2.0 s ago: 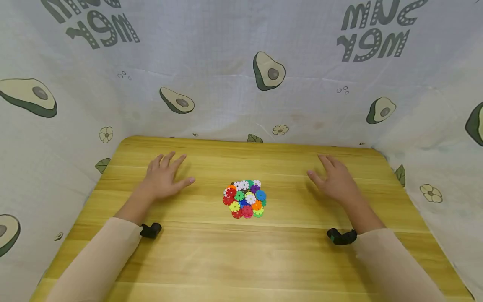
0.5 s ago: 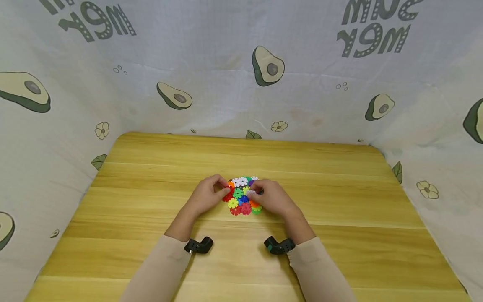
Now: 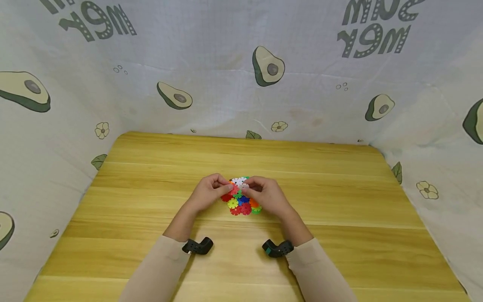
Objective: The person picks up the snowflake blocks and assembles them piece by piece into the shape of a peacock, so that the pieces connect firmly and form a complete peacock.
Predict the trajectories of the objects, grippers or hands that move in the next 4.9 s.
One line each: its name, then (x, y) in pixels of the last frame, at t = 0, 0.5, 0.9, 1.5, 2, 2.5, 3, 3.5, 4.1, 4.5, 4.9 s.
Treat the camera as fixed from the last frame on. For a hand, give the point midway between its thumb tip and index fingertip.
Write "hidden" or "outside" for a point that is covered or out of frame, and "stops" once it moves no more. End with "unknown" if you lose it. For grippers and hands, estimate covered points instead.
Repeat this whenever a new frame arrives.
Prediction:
white snowflake block: (244, 187) (241, 183) (237, 174) (235, 176) (232, 175) (230, 174) (227, 173) (229, 174) (233, 176) (234, 176) (229, 172)
green snowflake block: (239, 195) (239, 195) (238, 192) (242, 183) (241, 186) (240, 187) (236, 175) hidden hidden hidden (237, 176)

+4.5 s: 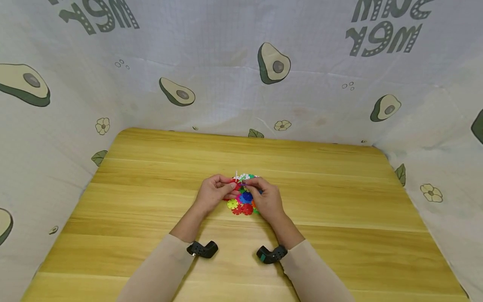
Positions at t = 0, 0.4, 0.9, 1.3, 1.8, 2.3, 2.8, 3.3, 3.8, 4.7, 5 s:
white snowflake block: (237, 175) (232, 171) (228, 171) (229, 174) (229, 175) (232, 177) (228, 176) (225, 174) (225, 175) (226, 177) (228, 179)
green snowflake block: hidden (239, 175) (234, 171) (235, 172) (235, 172) stops
purple snowflake block: (243, 184) (242, 181) (240, 176) (241, 176) (242, 176) (245, 179) (241, 174) stops
purple snowflake block: hidden hidden hidden hidden hidden hidden hidden (257, 180) (254, 179) (243, 184) (244, 185)
left hand: (243, 185) (240, 181) (238, 181) (239, 183) (240, 183) (244, 186) (241, 184) (237, 176) (240, 175) stops
right hand: (253, 185) (257, 180) (256, 188) (254, 187) (252, 185) (255, 188) (257, 181) (267, 180) (262, 181) (250, 187) (251, 188)

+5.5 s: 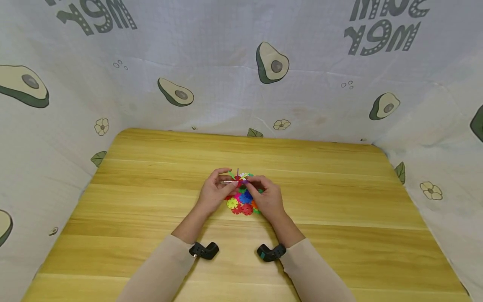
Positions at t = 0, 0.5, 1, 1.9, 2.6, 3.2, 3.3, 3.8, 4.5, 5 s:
red snowflake block: (239, 182) (229, 176) (231, 176) (233, 182) (235, 191) (233, 188) (233, 187) (229, 182) (234, 184) (234, 184)
green snowflake block: (232, 175) (219, 173) (222, 176) (226, 177) (234, 183) (231, 179) (227, 177) (224, 178) (227, 182) (228, 181)
purple snowflake block: (238, 172) (224, 168) (224, 170) (233, 174) (241, 184) (239, 181) (235, 178) (231, 177) (235, 181) (235, 181)
yellow-green snowflake block: (244, 176) (231, 167) (233, 167) (239, 178) (245, 192) (243, 187) (241, 181) (239, 178) (242, 183) (242, 184)
purple snowflake block: (246, 182) (236, 172) (238, 171) (242, 184) hidden hidden hidden (241, 184) (243, 190) (243, 191)
dark blue snowflake block: hidden (250, 192) (250, 184) (252, 176) (246, 180) (243, 175) (239, 171) (230, 168) (236, 172) (236, 173)
light blue snowflake block: (245, 198) (245, 198) (245, 198) (245, 198) (245, 198) (245, 198) (245, 198) (246, 195) (252, 179) (250, 178)
left hand: (241, 177) (234, 175) (237, 179) (241, 177) (249, 185) (247, 181) (243, 179) (242, 178) (246, 183) (246, 184)
right hand: (254, 183) (256, 193) (257, 186) (261, 176) (258, 178) (262, 174) (259, 178) (252, 196) (264, 177) (261, 177)

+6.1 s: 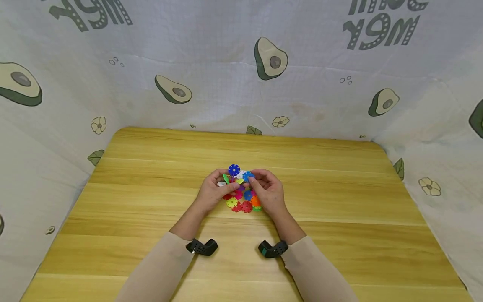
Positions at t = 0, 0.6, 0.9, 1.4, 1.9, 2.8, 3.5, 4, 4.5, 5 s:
white snowflake block: (221, 184) (221, 183) (221, 183) (220, 181) (219, 183) (219, 182) (220, 184) (214, 178) (214, 177) (216, 174)
green snowflake block: (226, 178) (226, 177) (225, 177) (223, 175) (221, 176) (221, 176) (221, 177) (215, 172) (218, 172) (223, 171)
yellow-green snowflake block: (239, 180) (240, 180) (239, 178) (236, 175) (234, 176) (233, 175) (232, 176) (229, 169) (232, 172) (233, 179)
purple snowflake block: (241, 187) (242, 186) (242, 185) (240, 180) (239, 181) (238, 181) (239, 182) (232, 174) (234, 177) (231, 184)
dark blue snowflake block: (234, 169) (235, 170) (235, 168) (229, 165) (227, 166) (226, 166) (226, 167) (218, 161) (224, 161) (234, 166)
light blue snowflake block: (248, 176) (246, 177) (245, 175) (241, 169) (240, 170) (238, 169) (238, 169) (231, 161) (237, 166) (242, 178)
white snowflake block: hidden hidden hidden hidden hidden (244, 178) (242, 180) (239, 171) (241, 176) (238, 189)
brown snowflake block: hidden hidden hidden hidden hidden hidden hidden (241, 183) (241, 184) (250, 178)
left hand: (244, 180) (245, 179) (244, 178) (241, 175) (241, 176) (240, 175) (242, 176) (231, 171) (232, 171) (237, 171)
right hand: (258, 177) (256, 176) (258, 172) (251, 181) (254, 180) (254, 177) (253, 179) (254, 176) (249, 187) (260, 174)

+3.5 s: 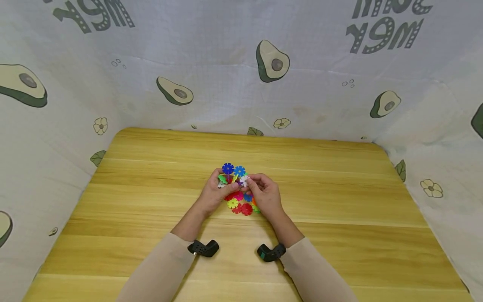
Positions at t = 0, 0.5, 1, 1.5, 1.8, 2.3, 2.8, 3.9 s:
white snowflake block: (221, 185) (215, 180) (216, 179) (218, 176) (224, 173) (232, 177) (233, 177) hidden
green snowflake block: (223, 179) (217, 174) (220, 173) (225, 173) (232, 174) (238, 182) hidden hidden
yellow-green snowflake block: (234, 178) (230, 170) (233, 173) (235, 181) (234, 188) (231, 194) (232, 195) (232, 198)
purple snowflake block: (241, 184) (234, 175) (235, 179) (232, 186) (229, 191) (225, 194) (227, 196) (227, 198)
dark blue snowflake block: (228, 169) (220, 163) (226, 162) (235, 168) (243, 176) (242, 193) (245, 194) (245, 197)
light blue snowflake block: (240, 171) (233, 163) (239, 167) (244, 180) (243, 192) (233, 202) stops
white snowflake block: (244, 181) (241, 173) (243, 178) (239, 191) (231, 198) (222, 202) stops
brown snowflake block: hidden (242, 185) (243, 186) (252, 180) (256, 173) (247, 177) (246, 178) (244, 186)
left hand: (243, 178) (233, 172) (234, 173) (238, 173) (243, 176) (248, 183) (248, 184) (248, 187)
right hand: (255, 180) (255, 177) (250, 188) (261, 176) (270, 171) (260, 176) (258, 177) (254, 182)

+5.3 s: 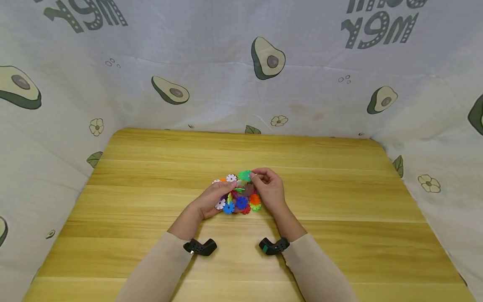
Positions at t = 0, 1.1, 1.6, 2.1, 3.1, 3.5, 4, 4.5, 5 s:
white snowflake block: (238, 183) hidden (230, 170) (223, 168) (238, 178) (232, 175) (225, 170) stops
green snowflake block: (239, 190) (242, 192) (235, 177) (229, 169) hidden hidden (232, 171) hidden hidden
yellow-green snowflake block: (229, 199) (231, 201) (227, 189) (229, 184) (239, 197) (236, 190) (232, 184) stops
purple snowflake block: (224, 198) hidden hidden hidden (233, 199) (230, 193) (227, 188) stops
dark blue snowflake block: (241, 202) (243, 205) (240, 187) (239, 175) (251, 194) (249, 186) (241, 177) stops
light blue snowflake block: (229, 208) (230, 211) (230, 197) (234, 189) (243, 204) (242, 198) (238, 189) stops
white snowflake block: (220, 204) (222, 206) (220, 196) (223, 192) (231, 206) (230, 202) (227, 196) stops
brown snowflake block: (248, 190) (249, 193) (241, 174) (234, 164) (251, 180) (245, 172) (237, 165) (235, 164) (233, 163)
teal snowflake block: (246, 175) (243, 179) (233, 165) (223, 159) (240, 172) (234, 167) (225, 162) (223, 161) (220, 160)
orange snowflake block: (255, 199) (255, 199) (255, 199) (254, 198) (259, 172) (259, 173) (254, 175) stops
left hand: (249, 187) (252, 190) (240, 175) (238, 171) (250, 183) (248, 178) (240, 172) stops
right hand: (260, 174) (256, 179) (265, 180) (261, 202) (270, 171) (269, 172) (265, 174) (260, 179) (258, 176)

